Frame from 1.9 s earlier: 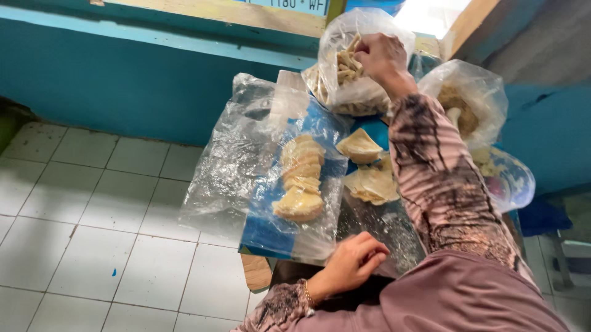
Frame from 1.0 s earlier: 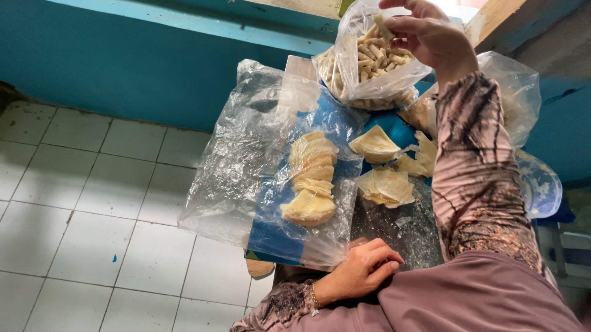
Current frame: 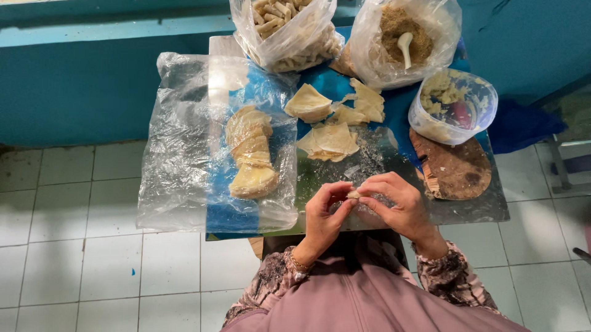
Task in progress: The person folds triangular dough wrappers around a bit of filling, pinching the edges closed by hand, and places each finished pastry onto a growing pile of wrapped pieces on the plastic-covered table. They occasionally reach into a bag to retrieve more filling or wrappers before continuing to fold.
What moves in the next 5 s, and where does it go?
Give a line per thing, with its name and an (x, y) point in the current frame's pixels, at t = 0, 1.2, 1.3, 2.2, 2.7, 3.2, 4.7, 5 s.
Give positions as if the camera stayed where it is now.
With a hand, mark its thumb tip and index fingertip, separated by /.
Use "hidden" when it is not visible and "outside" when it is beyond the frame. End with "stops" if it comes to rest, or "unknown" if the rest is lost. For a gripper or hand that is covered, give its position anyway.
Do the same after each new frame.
small rolled pastry: (354, 195) (359, 198) (360, 199) (367, 204) (364, 196) (360, 192) hidden hidden
triangular dough wrapper: hidden hidden hidden hidden hidden hidden (360, 146) (364, 178)
left hand: (354, 200)/(349, 185) (350, 210)/(355, 204) (351, 211)/(355, 205) (361, 212)/(362, 207) (355, 199)/(356, 194) (356, 193)/(356, 185) (343, 180)/(335, 162) (358, 189)/(346, 160)
right hand: (362, 200)/(363, 187) (417, 154)/(426, 134) (438, 137)/(444, 121) (383, 204)/(360, 188) (368, 207)/(368, 199) (367, 196)/(367, 189) (372, 144)/(369, 138) (383, 180)/(379, 171)

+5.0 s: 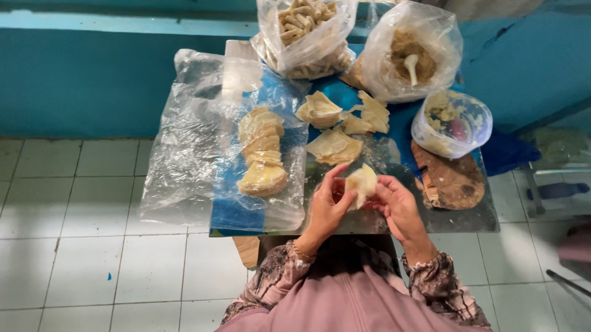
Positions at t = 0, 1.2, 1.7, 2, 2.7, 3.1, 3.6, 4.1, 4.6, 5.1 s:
triangular dough wrapper: (361, 184) (361, 192) (361, 195) (362, 194) (363, 195) (364, 195) (365, 195) (360, 196) (359, 195) (353, 193)
clear plastic tub of pale paste: (452, 124) (455, 129) (436, 124) (436, 124) (436, 124) (429, 125) stops
round wooden board: (450, 178) (450, 178) (451, 176) (456, 190) (462, 188) (451, 188) stops
left hand: (355, 193)/(346, 166) (350, 199)/(354, 190) (348, 203)/(350, 195) (348, 203)/(350, 196) (351, 205)/(353, 197) (346, 201)/(348, 194) (350, 203)/(350, 196) (338, 206)/(346, 193) stops
right hand: (378, 187)/(374, 179) (436, 157)/(438, 139) (421, 192)/(467, 169) (427, 216)/(478, 190) (443, 212)/(489, 177) (428, 127)/(429, 115) (402, 152)/(419, 124) (387, 185)/(377, 169) (375, 184)/(358, 172) (369, 198)/(352, 180)

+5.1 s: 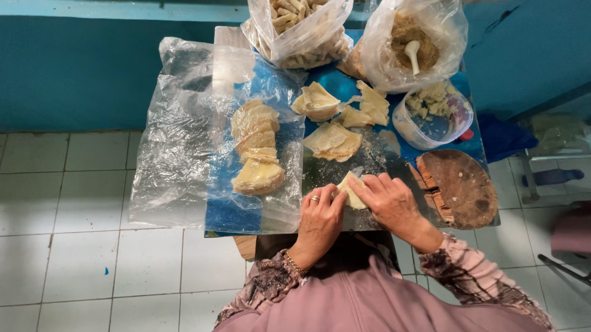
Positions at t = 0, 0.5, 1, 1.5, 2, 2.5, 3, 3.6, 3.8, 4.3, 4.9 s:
white plastic spoon: (413, 53) (413, 53) (420, 58) (426, 63) (370, 189) (368, 187) (439, 22) (420, 42) stops
left hand: (340, 204)/(343, 189) (340, 207)/(341, 198) (341, 208)/(341, 202) (337, 204)/(339, 191) (341, 205)/(354, 184) (338, 210)/(350, 192) (334, 203)/(334, 183) (339, 193)/(334, 193) (342, 196)/(337, 188) (343, 202)/(348, 192) (339, 202)/(345, 195)
right hand: (369, 194)/(351, 176) (419, 140)/(401, 127) (424, 45)/(426, 44) (448, 64)/(443, 62) (383, 193)/(378, 184) (386, 191)/(382, 183) (465, 20)/(464, 15) (370, 197)/(378, 191) (366, 193)/(376, 189) (357, 200)/(357, 192) (354, 194)/(353, 188)

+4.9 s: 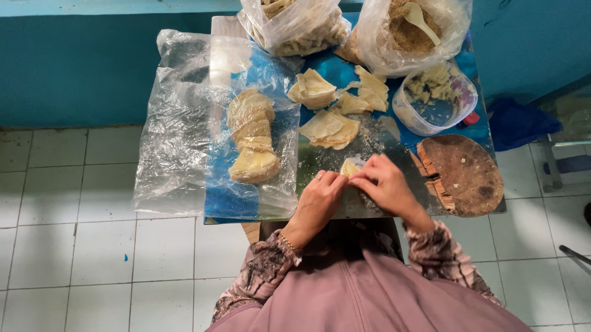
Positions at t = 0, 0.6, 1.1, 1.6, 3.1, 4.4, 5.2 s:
triangular dough wrapper: (350, 170) (348, 167) (352, 165) (350, 163) (347, 153) (343, 173) hidden
left hand: (339, 190)/(344, 183) (344, 190)/(345, 179) (344, 170)/(341, 171) (340, 176)/(345, 170) (341, 162)/(340, 154) (339, 173)/(340, 165) (346, 187)/(341, 167)
right hand: (354, 181)/(353, 175) (351, 178)/(351, 172) (351, 179)/(352, 174) (353, 172)/(355, 165) (352, 163)/(350, 147) (347, 179)/(345, 161) (359, 136)/(352, 121)

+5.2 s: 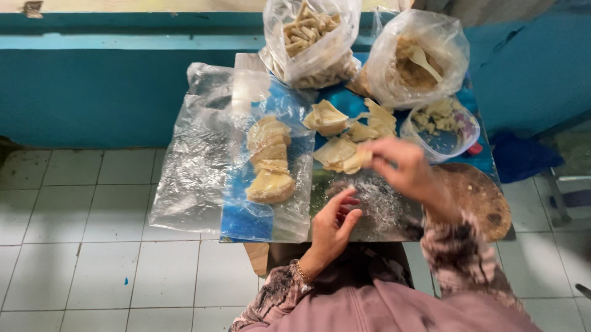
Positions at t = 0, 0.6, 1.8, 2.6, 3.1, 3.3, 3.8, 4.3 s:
thin pale dough wrapper: hidden hidden (338, 139) (349, 189) (371, 183) (400, 167) (360, 186) (359, 185)
yellowish triangular dough wrapper: hidden hidden hidden (358, 202) (356, 210) (350, 204) (360, 217) (362, 203)
left hand: (358, 211)/(353, 192) (359, 214)/(360, 207) (360, 213)/(364, 208) (341, 193)/(355, 193) (351, 204)/(347, 184) (343, 207)/(340, 187) (352, 216)/(354, 203) (351, 207)/(352, 196)
right hand: (371, 162)/(364, 148) (332, 112)/(333, 105) (351, 138)/(348, 135) (356, 212)/(356, 192) (385, 185)/(382, 179) (403, 171)/(402, 162) (386, 198)/(372, 195) (369, 199)/(372, 194)

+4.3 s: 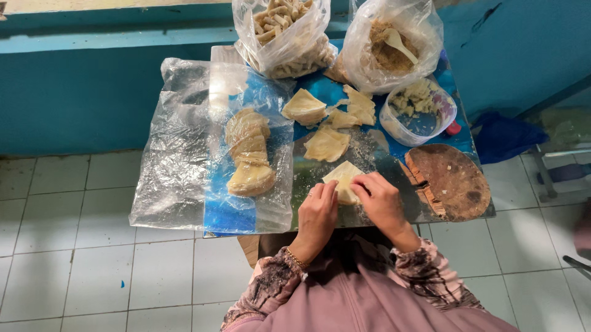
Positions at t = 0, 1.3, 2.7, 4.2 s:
right hand: (354, 186)/(355, 181) (390, 127)/(408, 105) (388, 131)/(392, 120) (351, 195)/(343, 173)

